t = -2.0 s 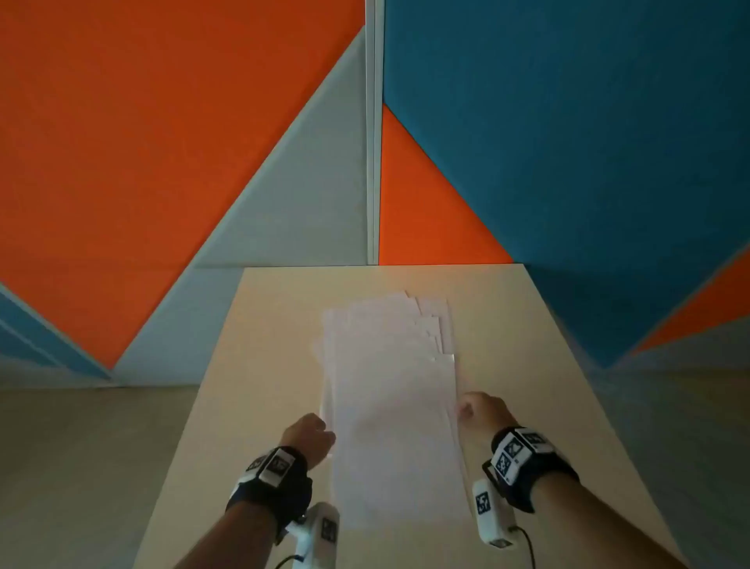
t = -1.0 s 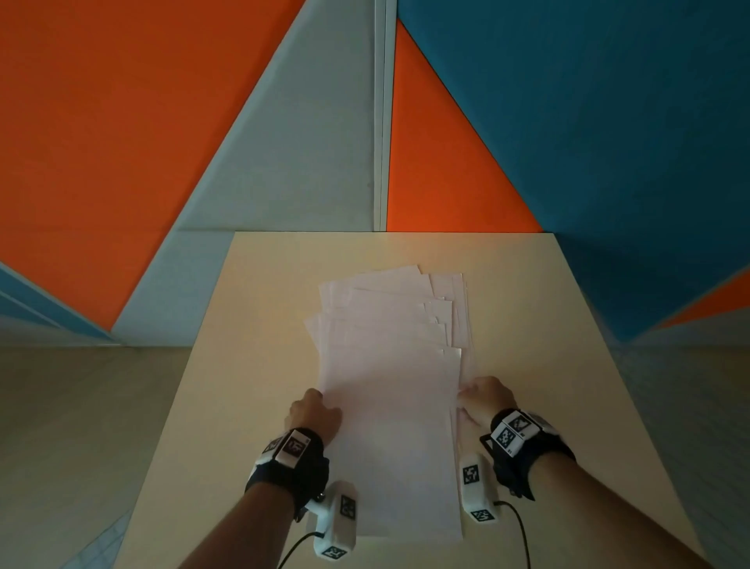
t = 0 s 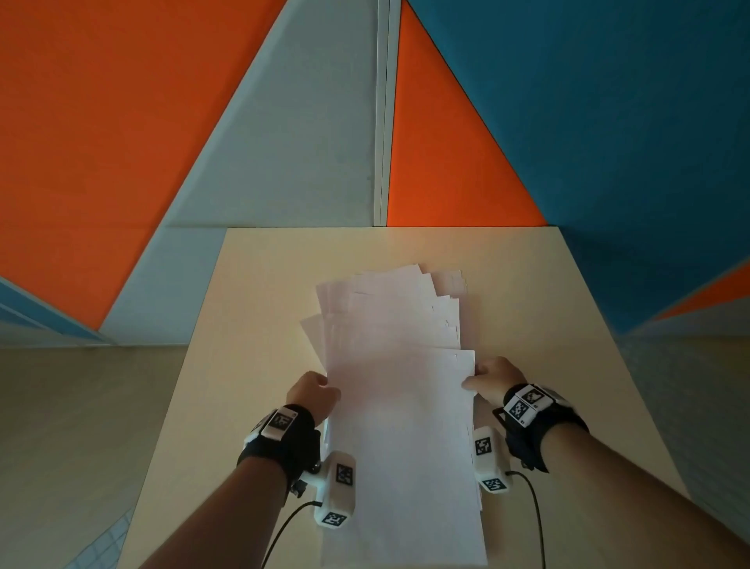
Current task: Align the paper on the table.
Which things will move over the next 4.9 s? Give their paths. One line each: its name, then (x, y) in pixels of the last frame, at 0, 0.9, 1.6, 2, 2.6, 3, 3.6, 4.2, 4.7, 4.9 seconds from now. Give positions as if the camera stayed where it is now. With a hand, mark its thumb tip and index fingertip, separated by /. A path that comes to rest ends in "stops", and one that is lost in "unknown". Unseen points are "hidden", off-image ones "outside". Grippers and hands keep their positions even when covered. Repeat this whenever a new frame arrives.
stack of white paper sheets: (400, 414) (402, 411) (398, 392) (398, 386) (397, 391) (400, 401) (403, 412) (403, 410) (402, 401) (401, 397)
left hand: (338, 396)/(330, 387) (332, 377)/(328, 357) (342, 352)/(342, 338) (340, 340)/(349, 330) (332, 336)/(332, 332) (339, 366)/(335, 361) (334, 407)/(326, 399) (392, 469)/(400, 391) (384, 481)/(407, 396) (388, 483)/(412, 397)
right hand: (468, 389)/(473, 392) (479, 380)/(478, 380) (467, 342)/(464, 346) (469, 331)/(468, 334) (471, 333)/(471, 341) (467, 350)/(469, 355) (475, 394)/(478, 398) (460, 336)/(453, 326) (416, 333)/(409, 305) (415, 322)/(409, 298)

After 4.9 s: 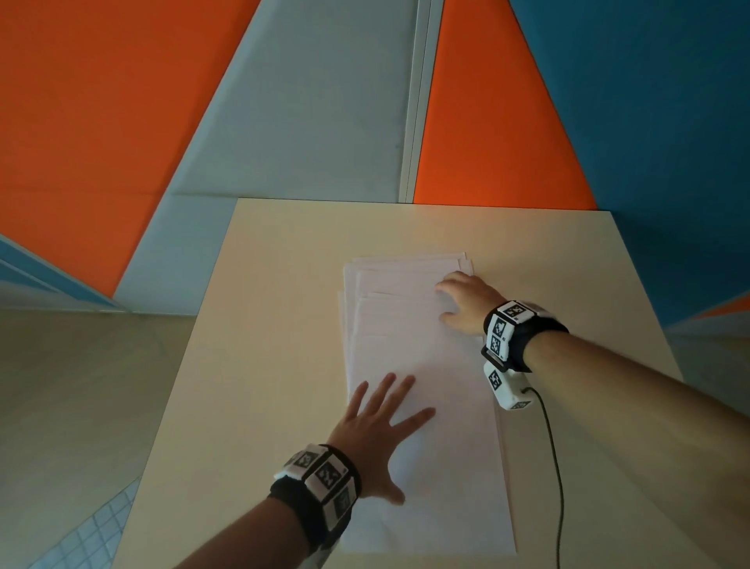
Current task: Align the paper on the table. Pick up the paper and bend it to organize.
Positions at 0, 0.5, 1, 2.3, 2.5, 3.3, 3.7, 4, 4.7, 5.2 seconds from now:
stack of white paper sheets: (423, 399) (419, 393) (414, 383) (417, 383) (417, 381) (417, 381) (419, 386) (422, 387) stops
left hand: (405, 496)/(437, 403) (399, 530)/(447, 436) (397, 496)/(434, 408) (351, 352)/(346, 346) (348, 330)/(340, 318) (341, 318)/(338, 308) (348, 401)/(349, 409) (359, 419)/(350, 421) (364, 403)/(355, 405) (381, 390)/(368, 393)
right hand: (442, 315)/(436, 287) (434, 314)/(429, 285) (424, 308)/(424, 277) (482, 333)/(485, 337) (482, 321)/(480, 328) (486, 312)/(483, 319) (494, 393)/(491, 398) (503, 419)/(503, 424) (496, 410)/(504, 413) (493, 402)/(504, 404)

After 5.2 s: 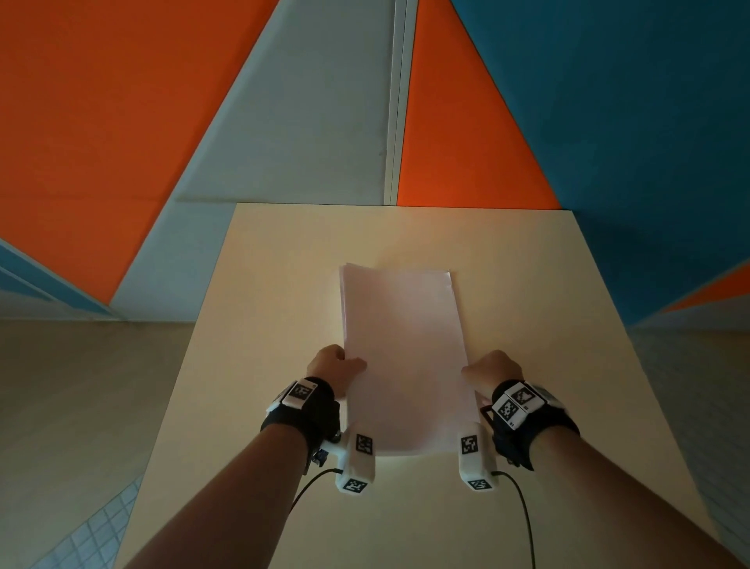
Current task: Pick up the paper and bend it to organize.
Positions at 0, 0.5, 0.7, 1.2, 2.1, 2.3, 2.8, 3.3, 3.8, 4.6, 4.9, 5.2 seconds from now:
stack of white paper sheets: (407, 358) (408, 351) (415, 344) (425, 258) (417, 287) (420, 283) (416, 294) (418, 289) (419, 286) (424, 293) (431, 294) (430, 304)
left hand: (368, 363)/(358, 367) (365, 364)/(364, 317) (362, 359)/(367, 314) (350, 309)/(343, 272) (350, 236)/(352, 232) (337, 197)/(356, 201) (350, 227)/(353, 240) (371, 224)/(349, 230) (369, 213)/(349, 227) (376, 291)/(364, 263) (370, 291)/(372, 286) (373, 309)/(375, 304)
right hand: (468, 374)/(479, 378) (468, 359)/(475, 355) (457, 332)/(471, 318) (475, 286)/(481, 278) (457, 297)/(477, 300) (459, 291)/(493, 297) (451, 302)/(461, 281) (443, 292)/(456, 276) (442, 293)/(455, 277) (452, 303)/(462, 296) (456, 309)/(464, 300) (449, 330)/(458, 320)

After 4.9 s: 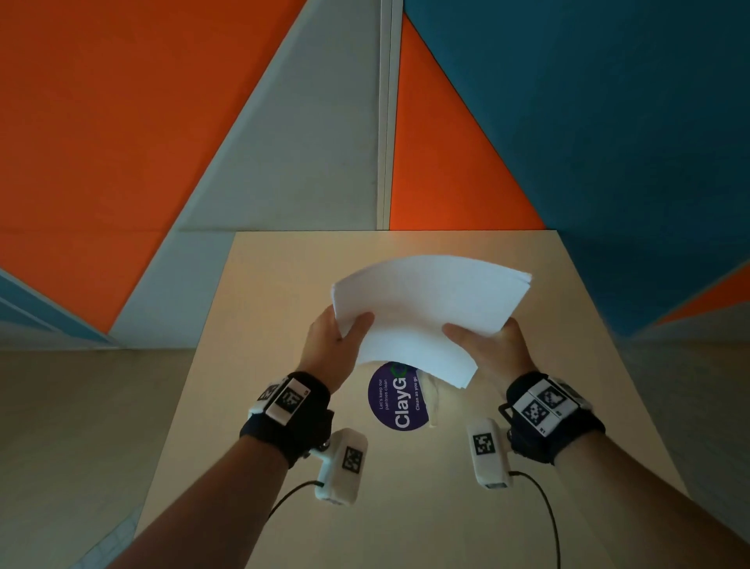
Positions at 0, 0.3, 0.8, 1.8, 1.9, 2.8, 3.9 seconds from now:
stack of white paper sheets: (422, 314) (422, 324) (418, 323) (418, 311) (417, 312) (415, 327) (414, 342)
left hand: (364, 313)/(366, 309) (368, 330)/(369, 325) (366, 332)/(370, 328) (367, 328)/(378, 324) (369, 330)/(377, 325) (357, 305)/(363, 301) (338, 293)/(343, 296)
right hand: (447, 328)/(454, 319) (441, 349)/(450, 339) (467, 303)/(495, 226) (453, 318)/(465, 277) (454, 316)/(457, 297) (488, 315)/(557, 246) (462, 336)/(470, 324)

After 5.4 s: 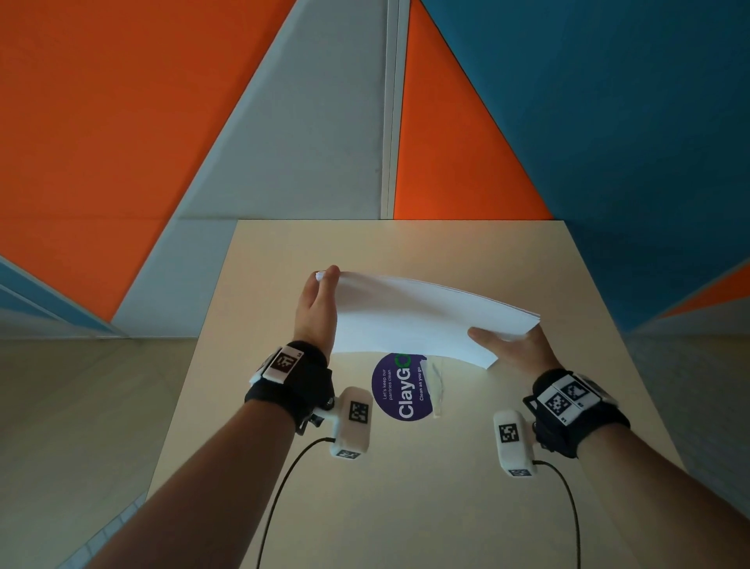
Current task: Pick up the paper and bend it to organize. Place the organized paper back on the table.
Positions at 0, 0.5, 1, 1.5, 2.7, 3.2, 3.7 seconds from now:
stack of white paper sheets: (416, 319) (424, 319) (420, 292) (424, 298) (412, 314) (409, 389) (407, 388)
left hand: (333, 269)/(345, 277) (352, 333)/(320, 336) (364, 319)/(371, 302) (368, 298)/(379, 299) (350, 350)/(353, 335) (354, 406)/(361, 386) (356, 409)/(360, 386)
right hand: (470, 332)/(476, 323) (483, 329)/(487, 315) (480, 331)/(475, 323) (462, 310)/(470, 293) (464, 353)/(463, 343) (463, 414)/(476, 412) (456, 411)/(468, 391)

